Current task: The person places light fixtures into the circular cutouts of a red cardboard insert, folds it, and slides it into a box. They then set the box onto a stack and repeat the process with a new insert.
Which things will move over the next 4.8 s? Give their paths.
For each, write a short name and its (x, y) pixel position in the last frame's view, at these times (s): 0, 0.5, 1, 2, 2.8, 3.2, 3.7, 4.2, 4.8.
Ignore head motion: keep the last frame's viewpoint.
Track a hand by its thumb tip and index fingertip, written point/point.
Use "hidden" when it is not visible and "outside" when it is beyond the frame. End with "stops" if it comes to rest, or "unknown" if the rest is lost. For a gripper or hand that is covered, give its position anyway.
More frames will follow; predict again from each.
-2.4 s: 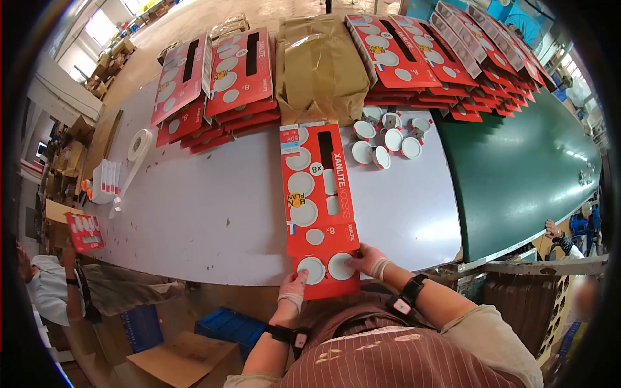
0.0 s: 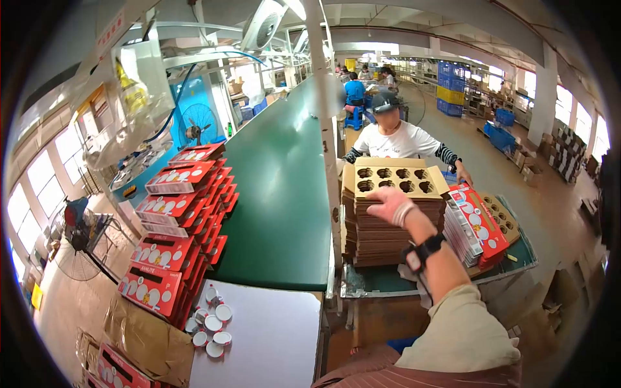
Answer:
red cardboard insert with cutouts: hidden hidden (400, 195) outside (265, 364) (268, 365) (267, 376) (269, 384) (270, 382)
round white light fixture: (211, 296) (211, 296) (211, 296) (211, 296) (209, 293) (222, 286) (241, 346) (246, 368) (252, 365)

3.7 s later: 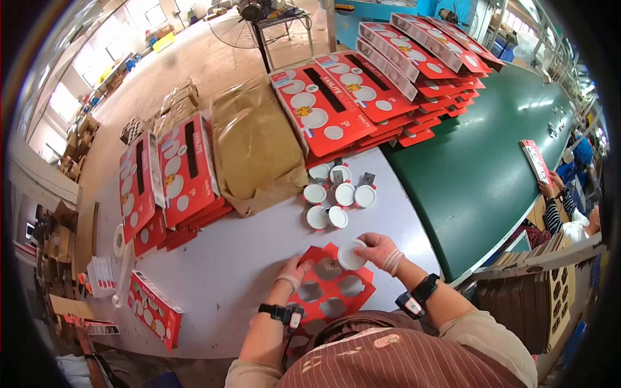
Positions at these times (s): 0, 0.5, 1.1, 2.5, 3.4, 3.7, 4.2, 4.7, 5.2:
red cardboard insert with cutouts: (330, 289) (319, 296) (318, 288) (317, 274) (320, 291) (323, 291) stops
round white light fixture: (352, 254) (325, 276) (328, 269) (330, 270) (334, 277) (330, 275) (336, 275) (334, 271) (330, 272)
left hand: (311, 264)/(303, 257) (310, 264)/(300, 256) (315, 260)/(306, 255) (312, 266)/(307, 256) (319, 269)/(308, 255) (324, 267)/(306, 255) (333, 279)/(311, 252) (329, 277)/(305, 252) (318, 278)/(300, 255)
right hand: (356, 250)/(354, 242) (332, 271)/(339, 261) (332, 265)/(338, 260) (336, 266)/(328, 259) (349, 269)/(347, 262) (341, 271)/(337, 262) (344, 268)/(338, 249) (343, 276)/(337, 271) (341, 274)/(338, 267)

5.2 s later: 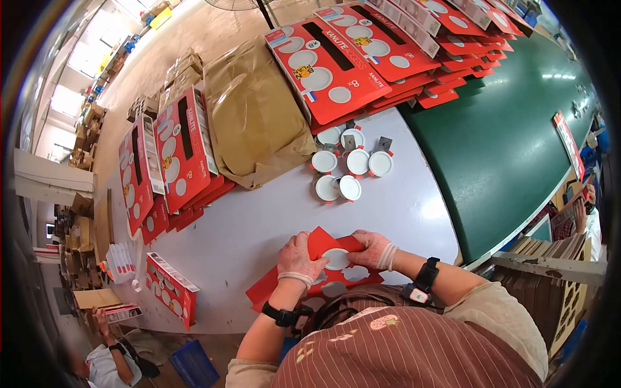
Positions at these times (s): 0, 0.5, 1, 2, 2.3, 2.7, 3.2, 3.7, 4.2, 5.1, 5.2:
red cardboard insert with cutouts: (328, 272) (312, 264) (313, 266) (300, 272) stops
round white light fixture: (336, 259) (339, 243) (324, 241) stops
round white light fixture: (380, 164) (380, 164) (380, 163) (345, 278) (348, 306) (346, 297) (347, 262) (343, 277) (345, 286) (344, 261) (344, 262)
left hand: (326, 259)/(307, 234) (329, 268)/(318, 254) (328, 257)/(325, 263) (345, 286)/(336, 267) (340, 310)/(334, 289) (347, 305)/(343, 278) (336, 273)/(328, 257) (342, 288)/(335, 262) (345, 294)/(339, 274) (333, 274)/(328, 267) (333, 275)/(329, 269)
right hand: (351, 257)/(348, 248) (351, 238)/(349, 230) (385, 168)/(392, 162) (360, 284)/(356, 272) (356, 297)/(356, 294) (346, 279)/(346, 280) (354, 265)/(354, 257) (351, 280)/(346, 269) (353, 287)/(349, 276) (348, 257)/(350, 248) (349, 260)/(349, 250)

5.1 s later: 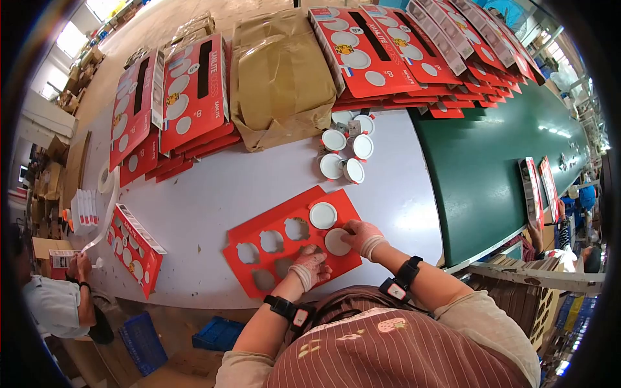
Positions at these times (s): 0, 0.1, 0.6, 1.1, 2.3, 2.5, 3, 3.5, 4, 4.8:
round white light fixture: (354, 171) (354, 171) (354, 171) (354, 171) (338, 242) (346, 259) (337, 282) (319, 254) (307, 225) (303, 227)
left hand: (324, 254)/(318, 247) (324, 254)/(319, 249) (328, 253)/(322, 251) (331, 249)/(324, 251) (337, 248)/(326, 225) (339, 264)/(328, 231) (337, 290)/(334, 259) (316, 257)/(310, 239) (287, 232)/(284, 227) (294, 238)/(293, 233)
right hand: (344, 237)/(346, 230) (345, 241)/(344, 232) (347, 244)/(348, 230) (348, 238)/(362, 215) (357, 235)/(353, 227) (359, 242)/(353, 235) (338, 259)/(334, 260) (331, 254)/(331, 248) (318, 222)/(325, 222) (315, 230)/(320, 229)

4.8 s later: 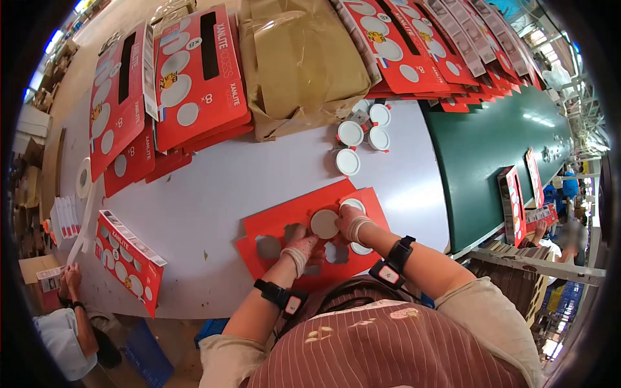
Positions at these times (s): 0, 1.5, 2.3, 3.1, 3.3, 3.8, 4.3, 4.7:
red cardboard insert with cutouts: (310, 241) (325, 238) (323, 246) stops
round white light fixture: (378, 138) (375, 153) (375, 275) (385, 299) (387, 299) (384, 298) (364, 291) (359, 264)
left hand: (316, 236)/(312, 230) (308, 251)/(296, 239) (361, 276)/(359, 257) (376, 298)/(374, 280) (374, 300)/(372, 283) (378, 303)/(381, 285) (361, 298)/(353, 278) (330, 273)/(318, 260)
right hand: (337, 227)/(340, 224) (384, 156)/(383, 153) (389, 264)/(385, 257) (398, 292)/(393, 286) (401, 289)/(399, 283) (386, 284)/(382, 282) (379, 299)/(371, 286) (368, 267)/(366, 265)

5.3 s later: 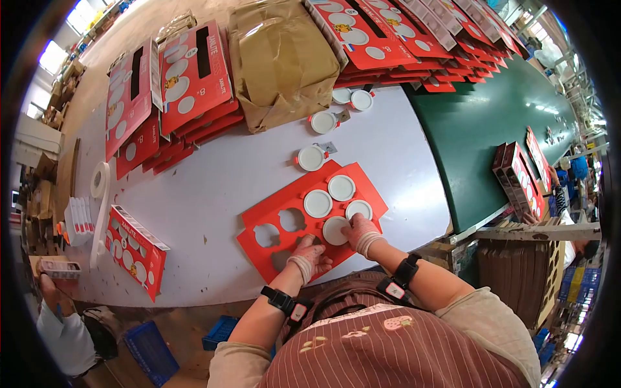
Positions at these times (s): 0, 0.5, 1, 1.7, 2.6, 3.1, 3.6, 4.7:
red cardboard insert with cutouts: (310, 225) (310, 222) (309, 221) (315, 225) (330, 215) (332, 210) (323, 208) (323, 208)
round white light fixture: (336, 231) (335, 226) (331, 224) (339, 231) (354, 225) (361, 212) (361, 212) hidden
round white light fixture: (361, 100) (361, 100) (361, 100) (361, 100) (361, 100) (361, 99) (370, 143) (336, 280)
left hand: (323, 247)/(314, 235) (330, 249)/(321, 236) (331, 245)/(323, 238) (336, 253)/(327, 240) (351, 246)/(344, 240) (350, 241)/(334, 229) (347, 215)/(332, 195) (337, 283)/(324, 253)
right hand: (344, 227)/(352, 225) (345, 227)/(353, 222) (342, 226)/(347, 227) (352, 230)/(357, 232) (356, 221)/(358, 218) (365, 106)/(368, 110) (376, 145)/(376, 141) (326, 256)/(327, 255)

